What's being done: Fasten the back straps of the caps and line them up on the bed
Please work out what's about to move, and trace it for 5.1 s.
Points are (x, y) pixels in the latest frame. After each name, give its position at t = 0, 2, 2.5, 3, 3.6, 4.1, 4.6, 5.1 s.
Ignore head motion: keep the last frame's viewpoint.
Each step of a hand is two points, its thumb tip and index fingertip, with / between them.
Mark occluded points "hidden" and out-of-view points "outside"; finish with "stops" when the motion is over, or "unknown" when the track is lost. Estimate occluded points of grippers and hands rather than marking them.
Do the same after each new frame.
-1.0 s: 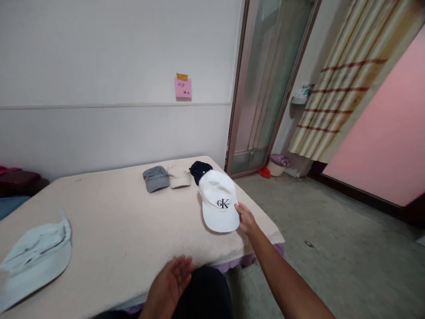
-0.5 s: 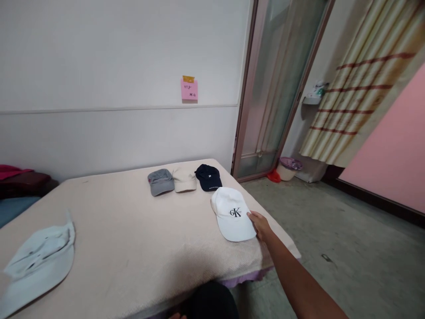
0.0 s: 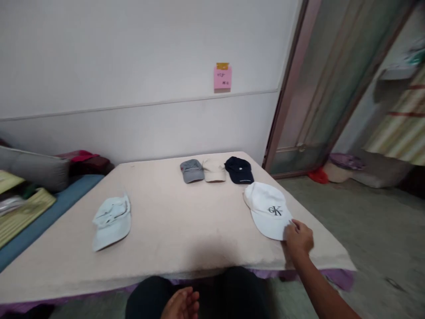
white CK logo cap: (268, 209) (267, 218) stops
pale grey cap with brass buckle: (112, 221) outside outside outside outside outside outside outside
left hand: (188, 287)/(188, 285) outside outside outside outside outside outside outside
right hand: (290, 221)/(290, 219) outside outside outside outside outside outside outside

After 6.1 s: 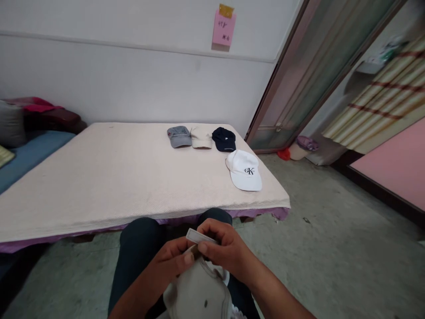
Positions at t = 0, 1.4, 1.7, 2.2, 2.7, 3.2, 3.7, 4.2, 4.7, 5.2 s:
pale grey cap with brass buckle: (199, 291) (202, 299) (202, 300) (202, 301) (202, 300) (201, 300) (202, 298) (201, 300) (201, 299) (200, 294)
left hand: (195, 253)/(203, 255) (195, 261)/(200, 273) (198, 261)/(197, 274) (197, 261)/(196, 273) (197, 261)/(198, 274) (202, 258)/(197, 272) (203, 258)/(197, 273) (203, 261)/(200, 277) (203, 261)/(203, 277) (199, 252)/(197, 267)
right hand: (198, 242)/(200, 243) (212, 246)/(210, 249) (208, 249)/(210, 252) (207, 254)/(210, 255) (206, 251)/(210, 256) (207, 251)/(211, 254) (207, 257)/(209, 257) (207, 260)/(209, 261) (206, 258)/(209, 259) (201, 247)/(207, 250)

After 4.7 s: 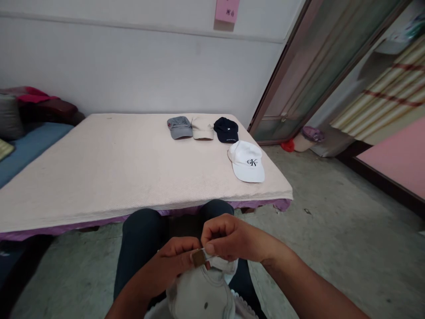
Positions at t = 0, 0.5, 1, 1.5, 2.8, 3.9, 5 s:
pale grey cap with brass buckle: (201, 291) (200, 285) (200, 283) (200, 285) (199, 285) (199, 281) (206, 278)
left hand: (203, 253)/(203, 268) (199, 244)/(198, 258) (199, 241)/(199, 253) (201, 243)/(201, 255) (198, 245)/(199, 254) (199, 242)/(205, 254) (198, 250)/(203, 254)
right hand: (206, 251)/(209, 251) (201, 240)/(207, 242) (202, 237)/(207, 236) (201, 242)/(207, 241) (198, 240)/(203, 240) (197, 237)/(202, 237) (200, 234)/(201, 232)

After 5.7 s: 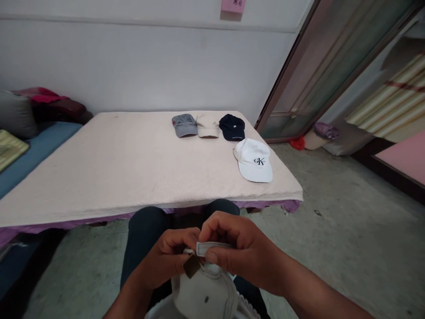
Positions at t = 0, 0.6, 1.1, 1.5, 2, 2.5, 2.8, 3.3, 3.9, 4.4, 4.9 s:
pale grey cap with brass buckle: (204, 290) (203, 286) (201, 281) (201, 281) (202, 281) (202, 280) (202, 279) (203, 278) (200, 276) (201, 274) (201, 272)
left hand: (199, 261)/(200, 263) (199, 258)/(199, 261) (200, 248)/(198, 253) (200, 248)/(198, 254) (200, 247)/(199, 249) (202, 240)/(199, 244) (203, 238)/(200, 242) (201, 233)/(197, 237) (198, 233)/(198, 238) (200, 229)/(198, 234) (202, 225)/(198, 233)
right hand: (206, 256)/(205, 247) (203, 253)/(203, 244) (202, 248)/(205, 241) (204, 250)/(205, 243) (207, 249)/(206, 247) (203, 243)/(204, 237) (202, 238)/(204, 233) (205, 236)/(205, 231) (201, 232)/(203, 230) (200, 229)/(202, 227) (203, 223)/(204, 226)

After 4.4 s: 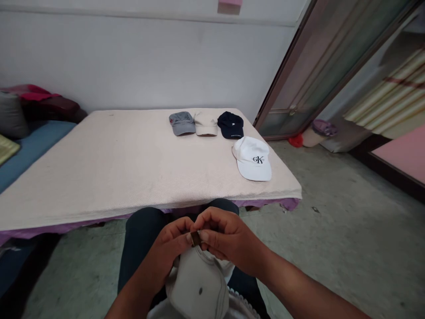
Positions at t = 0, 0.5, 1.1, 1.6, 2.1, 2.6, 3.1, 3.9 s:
pale grey cap with brass buckle: (199, 282) (199, 279) (203, 279) (203, 280) (203, 277) (199, 270) (199, 273) (199, 280)
left hand: (198, 233)/(196, 237) (200, 228)/(196, 236) (209, 228)/(196, 231) (201, 230)/(197, 232) stops
right hand: (198, 233)/(199, 231) (201, 227)/(202, 230) (202, 225)/(196, 228) (204, 221)/(200, 227) (202, 225)/(203, 221) (204, 234)/(201, 223) (203, 238)/(196, 230) (198, 235)/(196, 226)

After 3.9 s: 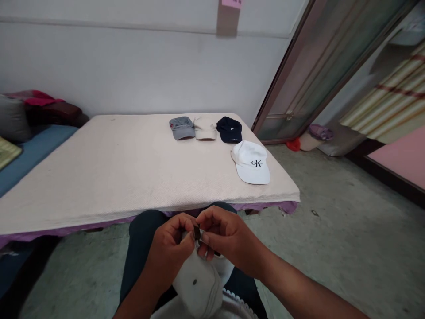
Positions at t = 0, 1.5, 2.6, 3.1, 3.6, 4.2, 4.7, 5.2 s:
pale grey cap with brass buckle: (199, 280) (196, 303) (194, 304) (201, 302) (200, 297) (200, 295) (212, 291) (212, 291)
left hand: (200, 231)/(193, 236) (195, 248)/(190, 244) (192, 248)/(187, 258) (192, 239)/(199, 245) (191, 245)/(194, 250) (185, 235)/(173, 245) (187, 239)/(175, 245) (199, 251)/(188, 248)
right hand: (198, 237)/(196, 228) (195, 246)/(196, 236) (201, 246)/(205, 246) (199, 257)/(204, 249) (209, 254)/(206, 246) (208, 257)/(198, 242) (217, 225)/(215, 219) (207, 229)/(211, 239)

